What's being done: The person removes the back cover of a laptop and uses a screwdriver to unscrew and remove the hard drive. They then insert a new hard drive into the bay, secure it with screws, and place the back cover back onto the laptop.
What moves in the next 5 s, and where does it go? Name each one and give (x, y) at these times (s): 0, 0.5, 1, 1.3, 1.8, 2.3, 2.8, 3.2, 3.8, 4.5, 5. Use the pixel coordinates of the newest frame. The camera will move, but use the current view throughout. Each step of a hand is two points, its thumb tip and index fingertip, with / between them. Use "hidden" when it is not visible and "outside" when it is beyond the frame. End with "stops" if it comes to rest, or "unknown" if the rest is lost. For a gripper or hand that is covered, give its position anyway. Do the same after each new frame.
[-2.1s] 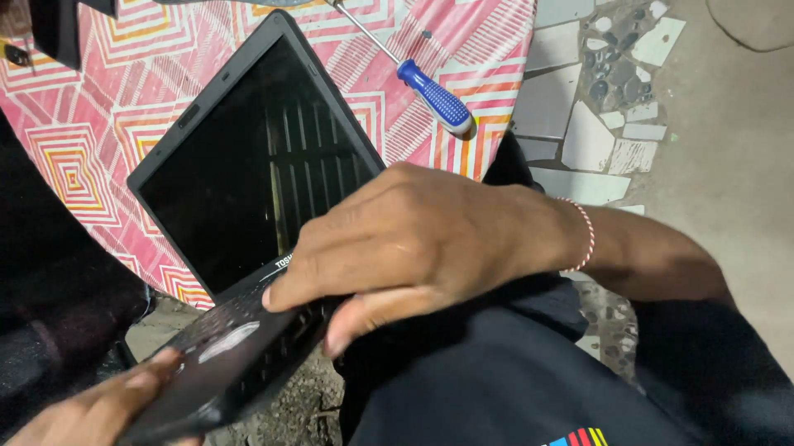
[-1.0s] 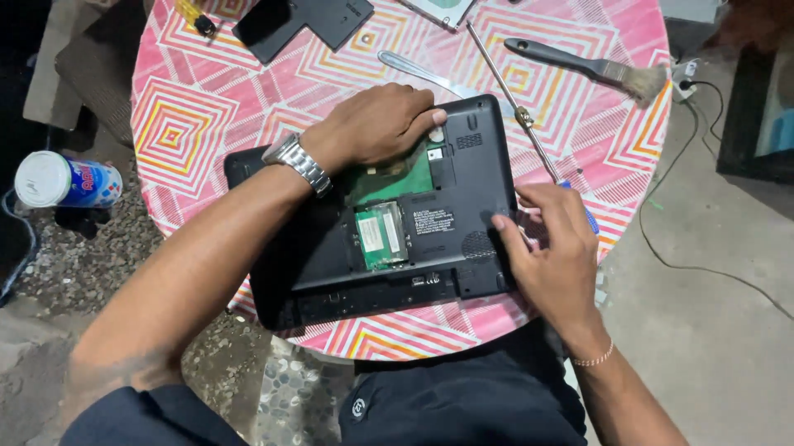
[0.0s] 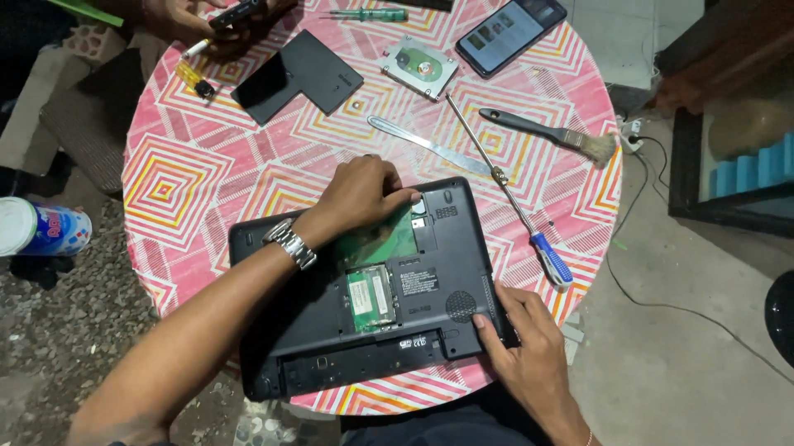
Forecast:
black Toshiba laptop: (366, 291) (363, 311) (364, 298) stops
long blue-handled screwdriver: (509, 195) (511, 196) (516, 198) (409, 282) (388, 326) (395, 322) (460, 319) (541, 214) (533, 222) (516, 240) (523, 239)
hard drive in metal caddy: (419, 67) (419, 67) (419, 67) (419, 67) (419, 67) (419, 67) (419, 67) (419, 67) (419, 67) (422, 71) (397, 65)
black L-shaped back cover: (298, 74) (298, 74) (298, 74) (298, 74) (298, 74) (298, 74) (298, 74) (298, 74) (306, 82) (264, 121) (264, 121)
left hand: (419, 196)/(392, 199) (401, 206)/(385, 207) (404, 203)/(396, 188) (411, 270)/(420, 249) (377, 327)/(381, 309) (386, 320)/(391, 312) (415, 324)/(423, 315) (397, 302)/(397, 271) (307, 108)/(269, 69) (405, 103)/(413, 43) (406, 104)/(398, 41)
right hand: (480, 319)/(497, 282) (526, 276)/(543, 261) (548, 258)/(562, 249) (508, 316)/(519, 301) (488, 319)/(504, 300) (499, 315)/(517, 286) (564, 313)/(546, 286) (625, 246)/(610, 233) (623, 241)/(606, 228) (615, 240)/(599, 228) (623, 242)/(615, 227)

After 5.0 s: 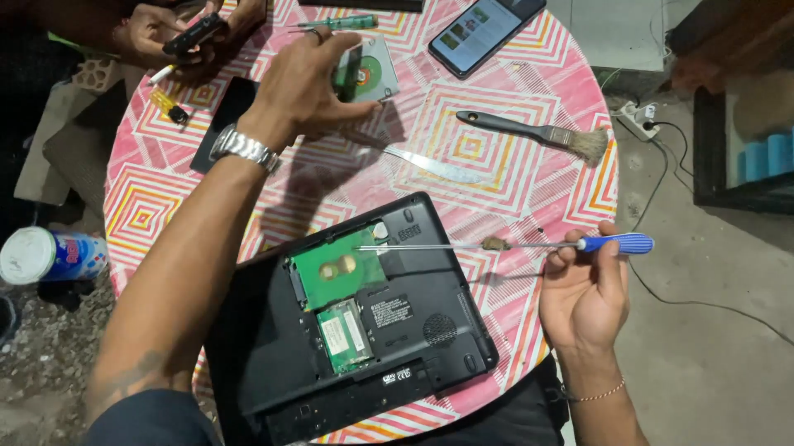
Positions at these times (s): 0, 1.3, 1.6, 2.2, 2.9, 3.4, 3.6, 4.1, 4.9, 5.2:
black Toshiba laptop: (347, 322) (347, 322) (347, 322) (347, 322) (347, 322) (347, 322) (347, 322) (335, 328) (308, 320) (300, 317)
long blue-handled screwdriver: (509, 245) (452, 184) stops
hard drive in metal caddy: (362, 72) (354, 408) (365, 379) (412, 364) (402, 383) (390, 385) (371, 307) (353, 267) (315, 264) (321, 264)
left hand: (372, 111)/(357, 47) (312, 402)/(400, 362) (329, 372)/(402, 337) (372, 404)/(367, 330) (383, 401)/(354, 399) (349, 430)/(346, 410) (278, 357)/(255, 330) (290, 261)/(303, 235) (289, 247)/(294, 247) (292, 253)/(296, 248)
right hand: (615, 245)/(605, 229) (485, 290)/(497, 269) (422, 392)/(434, 352) (485, 395)/(492, 397) (482, 375)/(482, 380) (476, 356)/(474, 355) (434, 289)/(434, 294) (406, 247)/(408, 259) (392, 248)/(394, 252) (399, 249)/(401, 255)

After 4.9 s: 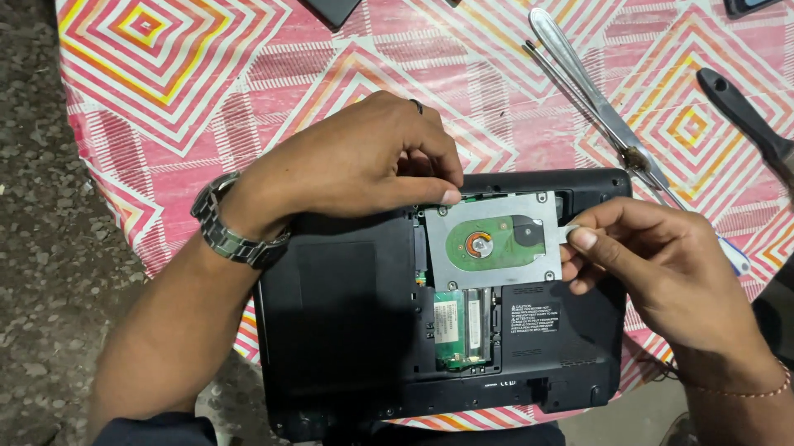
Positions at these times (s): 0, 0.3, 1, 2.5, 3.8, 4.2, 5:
black Toshiba laptop: (440, 304) (440, 303) (471, 303) (450, 294) (441, 294) (439, 294) (427, 286)
hard drive in metal caddy: (493, 240) (500, 242) (518, 219) (490, 235) stops
left hand: (460, 200)/(455, 197) (460, 209)/(462, 202) (510, 205)/(511, 186) (449, 203)/(459, 181) (432, 217)/(443, 195) (425, 215)/(426, 211) (432, 219)/(427, 217)
right hand: (574, 238)/(566, 242) (582, 242)/(571, 247) (632, 228)/(623, 228) (560, 247)/(563, 213) (553, 238)/(558, 212) (566, 233)/(574, 213) (626, 98)/(632, 103)

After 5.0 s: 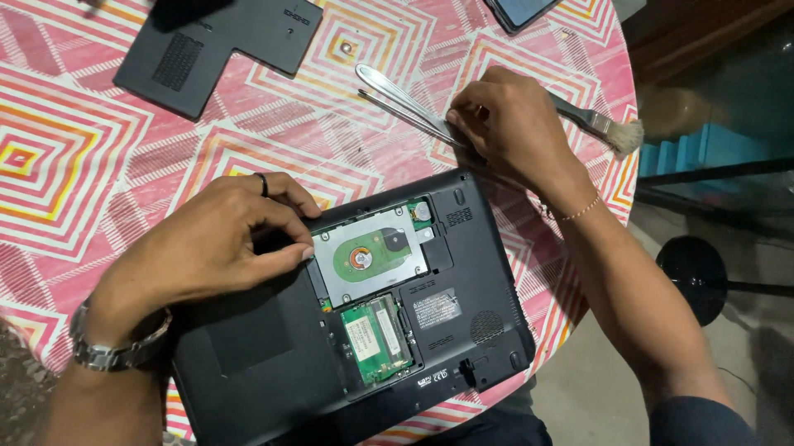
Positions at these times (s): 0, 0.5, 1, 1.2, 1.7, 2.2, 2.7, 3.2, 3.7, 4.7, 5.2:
black Toshiba laptop: (354, 316) (358, 316) (355, 315) (354, 318) (354, 318) (354, 318) (354, 318) (354, 318) (365, 322) (378, 319) (383, 318)
long blue-handled screwdriver: (462, 145) (414, 126) (470, 108) (483, 106) (485, 107) (481, 112) (464, 122) (452, 147) stops
silver table knife: (422, 114) (407, 102) (461, 34) (484, 29) (501, 57) (521, 51) (582, 33) (609, 115) (562, 165) (490, 159) (496, 197)
left hand: (309, 253)/(310, 253) (311, 251)/(305, 249) (328, 220)/(328, 204) (367, 121)/(397, 89) (416, 69)/(407, 82) (406, 79)/(392, 102) (379, 93)/(377, 110) (470, 175)/(459, 170) (323, 216)/(316, 200) (293, 247)/(300, 239) (350, 256)/(324, 236)
right hand: (449, 114)/(457, 116) (425, 111)/(446, 115) (465, 48)/(464, 38) (484, 38)/(484, 28) (511, 28)/(511, 25) (529, 24)/(532, 10) (598, 14)/outside (582, 108)/(607, 96) (497, 173)/(512, 171) (449, 187)/(484, 167) (460, 198)/(497, 196)

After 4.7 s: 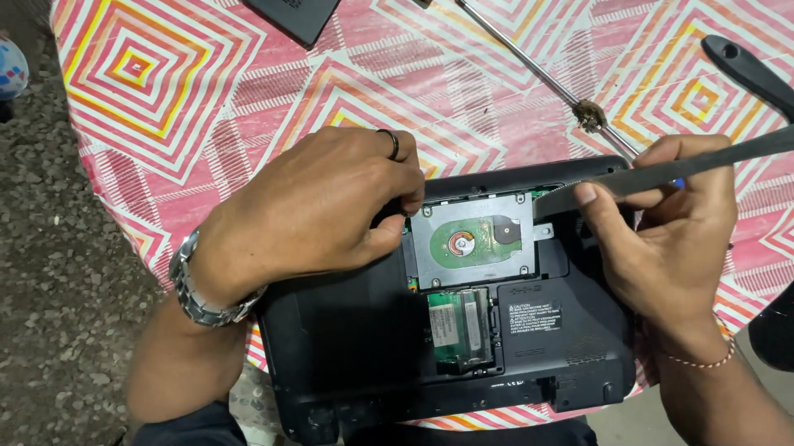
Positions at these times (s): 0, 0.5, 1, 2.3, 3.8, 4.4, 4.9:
black Toshiba laptop: (447, 297) (451, 296) (454, 298) (446, 294) (445, 291) (437, 286) (420, 285)
hard drive in metal caddy: (473, 242) (476, 243) (473, 242) (477, 242) (475, 244) (487, 249) (473, 242)
silver table knife: (682, 166) (678, 218) (673, 212) (674, 195) (693, 197) (702, 170) (699, 168)
left hand: (390, 219)/(397, 210) (447, 239)/(425, 213) (397, 209)/(397, 203) (422, 223)/(410, 213) (402, 270)/(386, 258) (410, 271)/(426, 239) (408, 284)/(421, 267)
right hand: (586, 181)/(648, 165) (598, 198)/(656, 208) (594, 194)/(655, 201) (598, 185)/(657, 185) (612, 184)/(669, 184) (594, 174)/(648, 163) (590, 179)/(644, 170)

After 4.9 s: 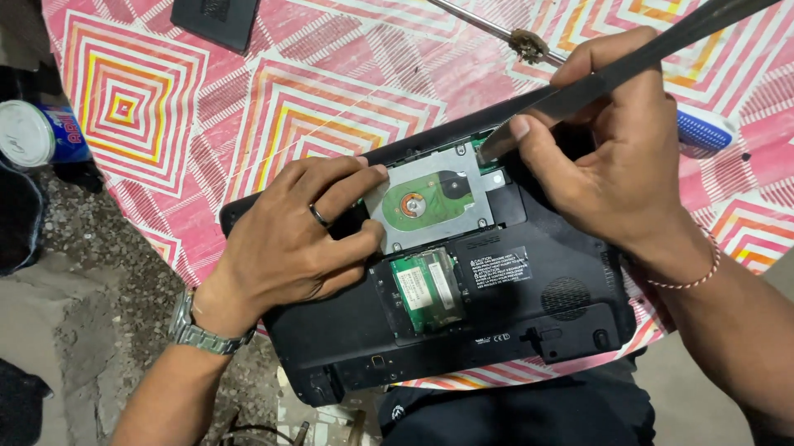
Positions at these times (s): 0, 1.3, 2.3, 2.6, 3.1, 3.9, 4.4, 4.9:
black Toshiba laptop: (424, 254) (439, 250) (366, 278) (363, 276) (376, 277) (394, 263) (399, 255) (399, 253)
hard drive in metal caddy: (424, 199) (424, 200) (377, 220) (377, 217) (393, 210) (416, 202) stops
silver table knife: (627, 67) (597, 89) (589, 97) (576, 89) (619, 75) (655, 47) (701, 29) (659, 42)
left hand: (372, 250)/(369, 231) (360, 225)/(357, 196) (330, 225)/(333, 190) (331, 229)/(332, 197) (338, 223)/(332, 184) (409, 246)/(399, 185) (398, 223)/(415, 175) (388, 211)/(404, 172)
right hand: (519, 109)/(564, 85) (507, 128)/(545, 100) (544, 101)/(589, 78) (520, 113)/(568, 90) (523, 123)/(564, 101) (511, 136)/(539, 106) (564, 96)/(613, 67) (526, 130)/(556, 105)

